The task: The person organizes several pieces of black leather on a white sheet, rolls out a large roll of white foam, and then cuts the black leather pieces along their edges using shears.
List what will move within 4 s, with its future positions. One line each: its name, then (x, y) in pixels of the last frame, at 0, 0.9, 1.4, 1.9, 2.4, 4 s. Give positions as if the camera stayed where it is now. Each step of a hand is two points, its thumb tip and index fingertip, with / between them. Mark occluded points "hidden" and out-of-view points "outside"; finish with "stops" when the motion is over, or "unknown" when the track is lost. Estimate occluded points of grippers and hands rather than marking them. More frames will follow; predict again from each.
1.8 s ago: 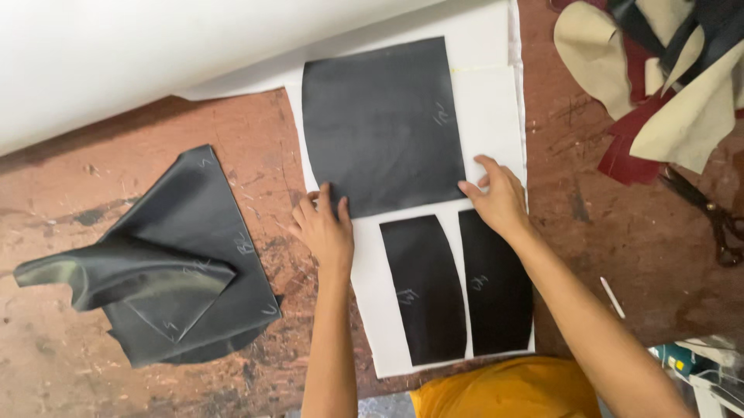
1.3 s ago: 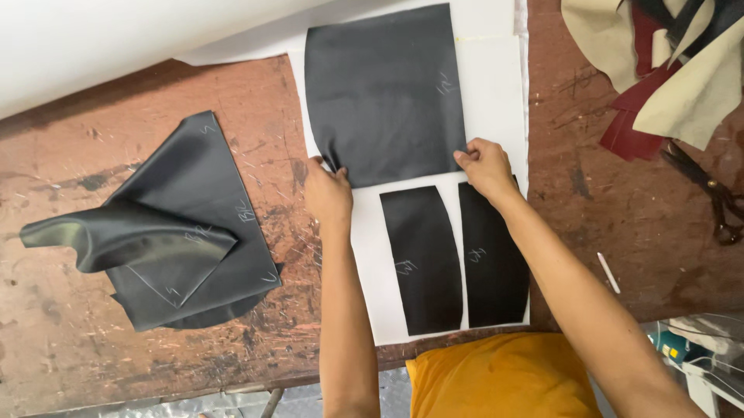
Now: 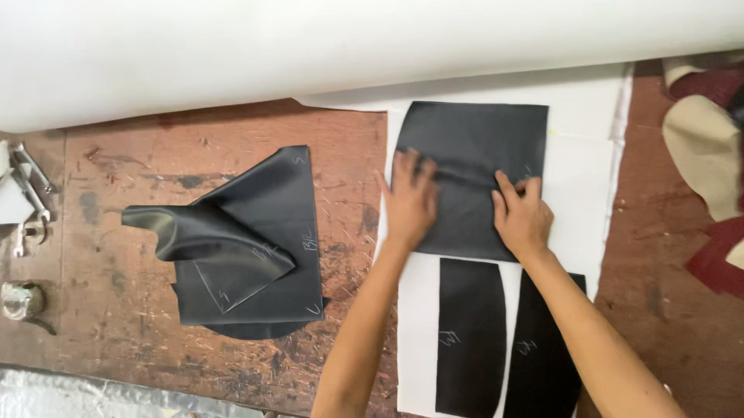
large black leather panel: (471, 180) (436, 171) stops
large white foam roll: (349, 41) (355, 15) (384, 6) outside outside hidden
left hand: (428, 187)/(422, 164) (250, 44)/(253, 53) (167, 92)/(178, 69) (163, 51)/(108, 56) (149, 61)/(131, 67) unknown
right hand: (494, 194)/(498, 172) (485, 190)/(485, 174) (468, 196)/(468, 179) (479, 190)/(480, 175) (472, 194)/(472, 179) (459, 194)/(462, 190)

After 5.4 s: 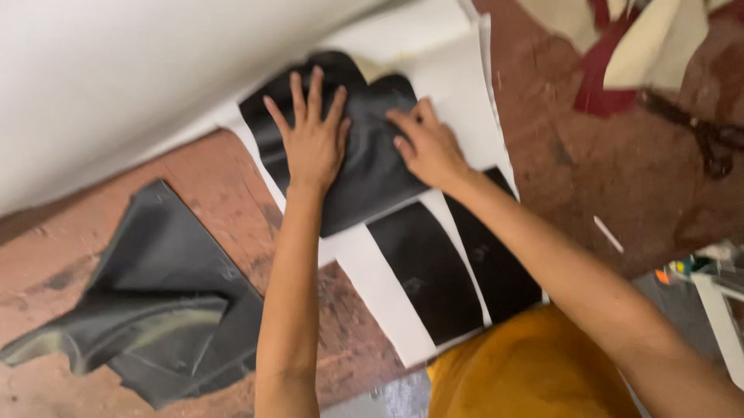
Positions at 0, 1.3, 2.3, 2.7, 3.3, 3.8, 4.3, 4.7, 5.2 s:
large black leather panel: (343, 145) (414, 155) (462, 150) (547, 193) stops
narrow black leather piece: (429, 272) (429, 272) (429, 272) (429, 272) (429, 272) (479, 269) (485, 272) (477, 267) (508, 273)
narrow black leather piece: (494, 246) (494, 246) (494, 246) (494, 246) (494, 246) (494, 246) (579, 257) (613, 246) (735, 190)
left hand: (348, 126)/(342, 93) (429, 286)/(415, 269) (395, 154)/(366, 133) (428, 195)/(408, 171) (494, 315)/(468, 308) (484, 320)/(471, 318) (491, 295)/(468, 271) (508, 297)/(484, 268) (537, 317)/(501, 301)
right hand: (403, 148)/(396, 121) (583, 264)/(594, 246) (570, 294)/(562, 255) (575, 301)/(563, 262) (527, 253)/(527, 227) (508, 253)/(515, 243) (590, 233)/(600, 212) (640, 213)/(647, 208) (588, 260)/(566, 224)

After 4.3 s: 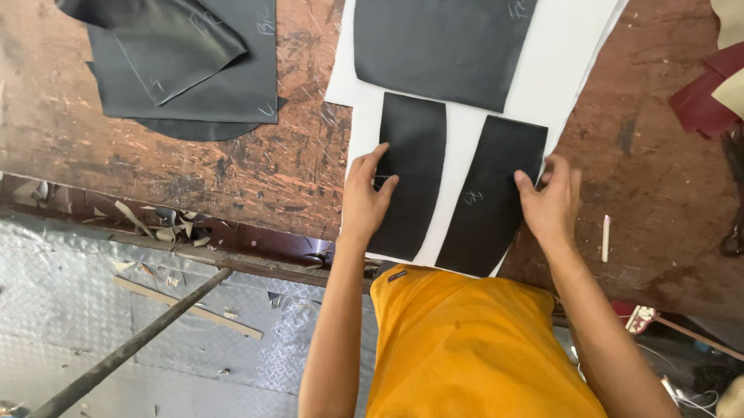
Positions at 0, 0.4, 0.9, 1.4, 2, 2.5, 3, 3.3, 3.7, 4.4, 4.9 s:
narrow black leather piece: (409, 176) (420, 163) (443, 191) (452, 213) (449, 227) (447, 226) (440, 224) stops
narrow black leather piece: (494, 196) (532, 198) (654, 171) (654, 171) (654, 171) (654, 171) (640, 168) (658, 166) (513, 149) (458, 126) (444, 139)
left hand: (394, 184)/(384, 150) (406, 190)/(401, 155) (424, 224)/(404, 201) (374, 214)/(337, 191) (363, 223)/(345, 203) (353, 221)/(339, 208) (382, 190)/(380, 174) (414, 189)/(416, 175) (371, 118)/(374, 105) (382, 116)/(370, 118) (361, 150)/(352, 140)
right hand: (516, 175)/(537, 160) (571, 184)/(581, 182) (499, 201)/(501, 159) (526, 207)/(526, 199) (518, 221)/(520, 213) (532, 214)/(535, 205) (603, 199)/(658, 191) (633, 186)/(667, 160) (528, 149)/(507, 90) (513, 150)/(522, 136) (518, 149)/(528, 137)

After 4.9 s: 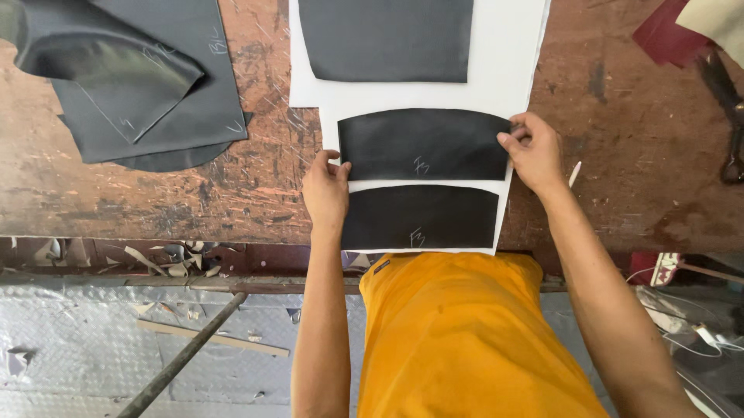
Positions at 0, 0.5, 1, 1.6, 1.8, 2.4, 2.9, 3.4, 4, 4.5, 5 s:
large black leather panel: (386, 28) (386, 28) (386, 28) (386, 28) (386, 28) (386, 28) outside outside (398, 24) (413, 20) (434, 39)
narrow black leather piece: (424, 144) (424, 153) (423, 145) (414, 165) stops
left hand: (348, 168)/(338, 160) (362, 160)/(345, 140) (424, 163)/(419, 129) (415, 102)/(400, 59) (437, 104)/(428, 57) (336, 68)/(311, 49) (321, 77)/(290, 67) outside (321, 17)/outside (338, 14)/outside (370, 57)/(362, 17)
right hand: (500, 141)/(508, 128) (497, 145)/(510, 119) (471, 173)/(488, 126) (488, 161)/(491, 139) (487, 163)/(494, 132) (486, 106)/(485, 90) outside (465, 74)/(478, 59) (476, 43)/(491, 35) (494, 33)/(502, 29) (503, 50)/(516, 28)

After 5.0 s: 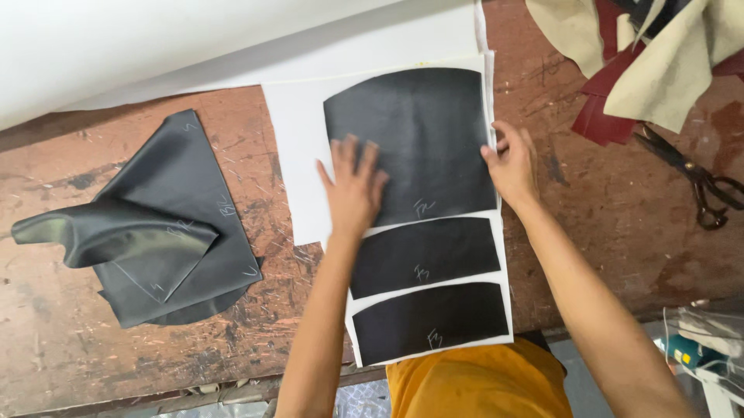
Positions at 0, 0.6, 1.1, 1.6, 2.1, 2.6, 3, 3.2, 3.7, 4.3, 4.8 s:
black metal shears: (689, 168) (689, 168) (689, 168) outside outside outside (702, 25) (645, 6) (610, 14) (570, 25) (584, 36)
left hand: (374, 173)/(363, 145) (412, 201)/(403, 172) (433, 212)/(428, 181) (474, 191)/(458, 162) (479, 209)/(468, 176) (522, 123)/(505, 95) (516, 131)/(499, 104) (514, 133)/(498, 104) (518, 129)/(501, 101) stops
right hand: (486, 151)/(494, 134) (539, 237)/(541, 219) (533, 295)/(532, 273) (710, 227)/(732, 203) (727, 255)/(739, 224) outside/(731, 275) (691, 127)/(662, 137) (654, 102)/(626, 113) (657, 98)/(622, 100) (628, 98)/(600, 99) (661, 93)/(635, 102)

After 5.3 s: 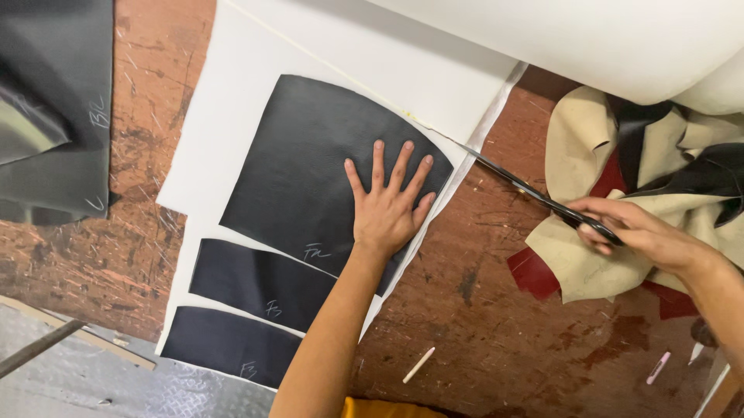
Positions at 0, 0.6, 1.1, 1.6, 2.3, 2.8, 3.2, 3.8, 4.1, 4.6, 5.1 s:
black metal shears: (523, 186) (504, 169) (465, 149) (432, 130) (412, 116) (365, 88) (329, 64) (286, 55) (344, 79) (541, 316) (496, 369)
left hand: (431, 196)/(428, 157) (432, 196)/(429, 158) (429, 198)/(425, 160) (431, 196)/(427, 157) (429, 199)/(425, 160) (433, 199)/(428, 161) (438, 199)/(434, 160) (445, 196)/(438, 157) (445, 192)/(437, 154) (420, 154)/(414, 125) (306, 302)/(279, 288)
right hand: (584, 227)/(562, 217) (561, 212)/(538, 196) (513, 191)/(496, 177) (481, 172)/(466, 151) (457, 148)/(447, 141) (409, 122)/(402, 119) (372, 92)/(370, 96) (319, 73)/(323, 76) (397, 107)/(388, 110) (565, 367)/(552, 355) (532, 405)/(510, 389)

